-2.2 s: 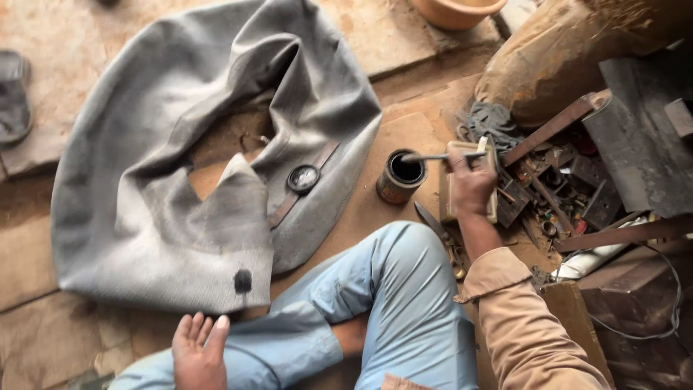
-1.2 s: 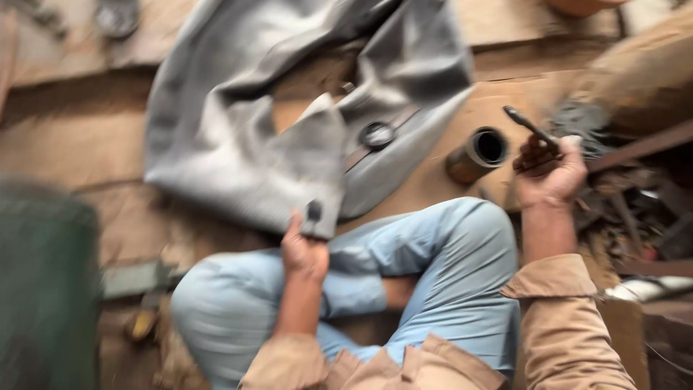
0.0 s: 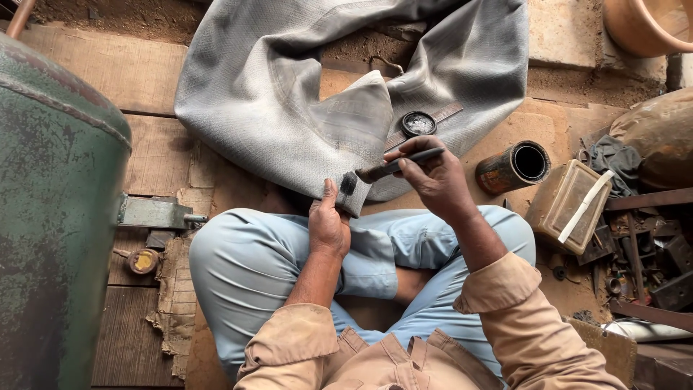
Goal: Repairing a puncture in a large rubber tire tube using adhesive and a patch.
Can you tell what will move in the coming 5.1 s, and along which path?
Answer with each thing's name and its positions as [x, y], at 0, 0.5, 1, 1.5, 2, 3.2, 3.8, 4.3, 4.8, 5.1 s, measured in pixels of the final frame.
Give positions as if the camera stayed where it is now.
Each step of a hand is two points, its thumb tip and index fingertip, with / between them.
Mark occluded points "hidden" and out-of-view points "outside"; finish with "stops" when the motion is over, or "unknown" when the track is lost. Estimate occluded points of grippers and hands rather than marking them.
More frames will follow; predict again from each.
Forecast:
adhesive brush: [398, 164] [383, 162] [385, 159] [384, 162] [378, 159] [376, 160] [372, 172] [371, 173] [378, 172] [378, 168]
right hand: [404, 159]/[404, 148] [380, 159]/[382, 153] [380, 159]/[382, 152] [378, 161]/[379, 158] [373, 158]/[374, 153] [369, 159]/[371, 155] [366, 169]/[369, 164] [365, 174]/[366, 168] [372, 172]/[374, 166] [372, 168]/[373, 163]

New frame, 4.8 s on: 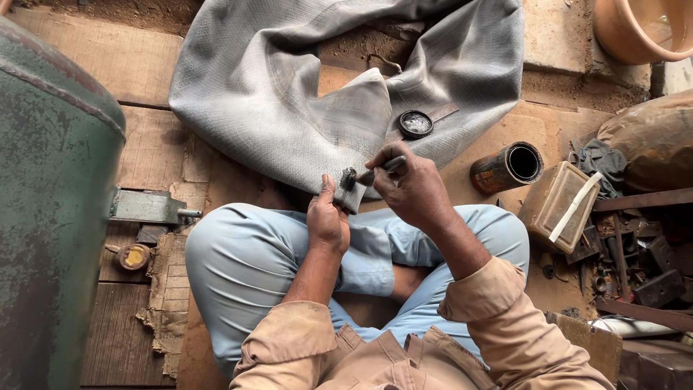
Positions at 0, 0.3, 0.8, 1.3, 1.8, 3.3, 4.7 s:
right hand: [375, 171]/[376, 164] [374, 166]/[376, 161] [372, 177]/[373, 168] [375, 169]/[374, 164] [374, 169]/[372, 159] [375, 187]/[375, 176] [383, 167]/[382, 160]

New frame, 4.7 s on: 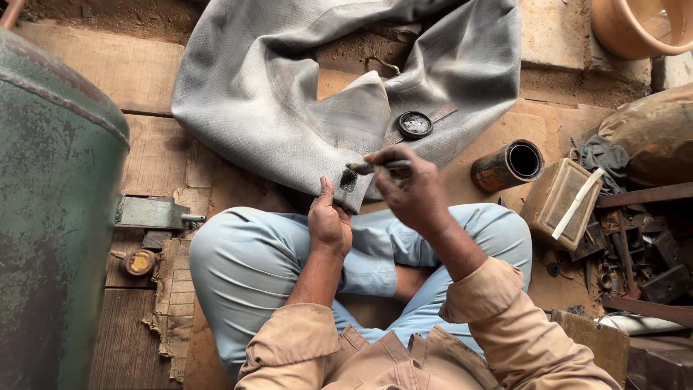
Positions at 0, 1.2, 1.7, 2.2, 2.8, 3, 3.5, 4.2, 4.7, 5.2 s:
adhesive brush: [379, 167] [381, 170] [378, 171] [374, 177] [388, 170] [382, 170] [372, 187] [371, 174] [458, 133] [437, 160]
right hand: [377, 167]/[376, 160] [377, 176]/[375, 167] [376, 170]/[376, 163] [373, 175]/[371, 169] [381, 175]/[379, 168] [380, 169]/[379, 162] [369, 186]/[369, 179] [372, 173]/[370, 167] [480, 129]/[465, 123] [439, 154]/[429, 151]

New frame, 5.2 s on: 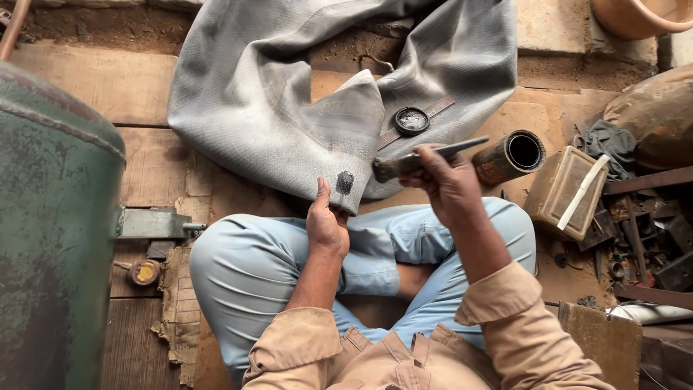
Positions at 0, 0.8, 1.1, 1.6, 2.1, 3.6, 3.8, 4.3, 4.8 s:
adhesive brush: [428, 157] [404, 169] [400, 175] [406, 166] [384, 186] [390, 174] [381, 171] [378, 177] [385, 181]
right hand: [429, 151]/[420, 149] [392, 167]/[392, 164] [399, 169]/[394, 172] [404, 164]/[397, 165] [373, 190]/[372, 184] [376, 183]/[374, 174] [367, 179]/[363, 171] [364, 180]/[362, 175] [374, 184]/[371, 179]

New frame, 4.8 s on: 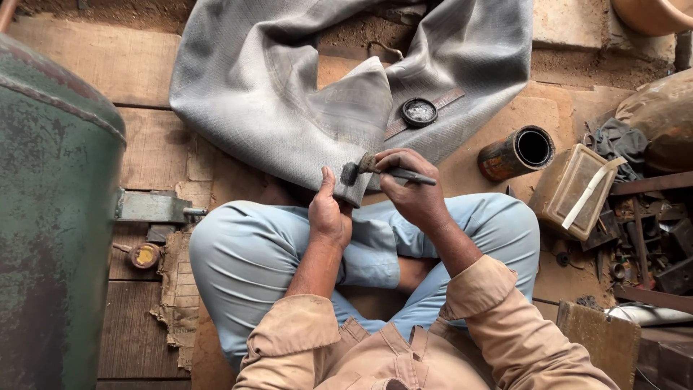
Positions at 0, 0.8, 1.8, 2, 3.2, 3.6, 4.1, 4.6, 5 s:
gray rubber inner tube: [302, 90] [300, 92] [299, 93] [299, 94] [301, 92] [299, 95] [303, 96] [303, 97] [310, 59]
adhesive brush: [395, 171] [395, 186] [385, 184] [395, 185] [402, 150] [418, 150] [414, 168] [430, 161] [633, 192]
left hand: [323, 169]/[343, 165] [321, 170]/[343, 165] [320, 173]/[343, 168] [320, 172]/[341, 169] [318, 171]/[339, 169] [316, 174]/[338, 169] [319, 175]/[338, 169] [314, 176]/[332, 169] [297, 177]/[315, 177]
right hand: [384, 174]/[380, 169] [380, 189]/[380, 181] [374, 185]/[372, 178] [379, 185]/[379, 179] [381, 154]/[384, 149] [411, 148]/[407, 147] [420, 161]/[413, 163] [417, 156]/[415, 154] [664, 182]/[620, 182]

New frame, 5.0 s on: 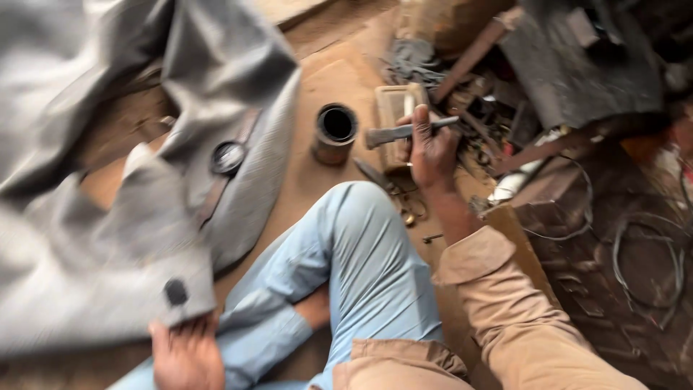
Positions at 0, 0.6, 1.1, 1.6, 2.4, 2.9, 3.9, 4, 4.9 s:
gray rubber inner tube: [70, 211] [97, 209] stops
adhesive brush: [412, 130] [489, 116] hidden hidden hidden hidden hidden hidden hidden
round can lid: [228, 157] [228, 157] [228, 157] [228, 157] [235, 163] [301, 121] [339, 133] [339, 133] hidden
left hand: [152, 326]/[178, 302] [344, 237]/[319, 209] [359, 213]/[350, 187] [355, 211]/[346, 186] [361, 229]/[348, 196] [373, 234]/[354, 210] [322, 147]/[303, 149] [323, 161]/[309, 163] [329, 177]/[311, 173]
right hand: [421, 111]/[400, 126] [501, 112]/[492, 114] [492, 96]/[490, 98] [418, 109]/[433, 83] [242, 178]/[222, 146] [289, 140]/[301, 97] [336, 112]/[345, 95] [342, 56]/[354, 6] [302, 90]/[315, 60]

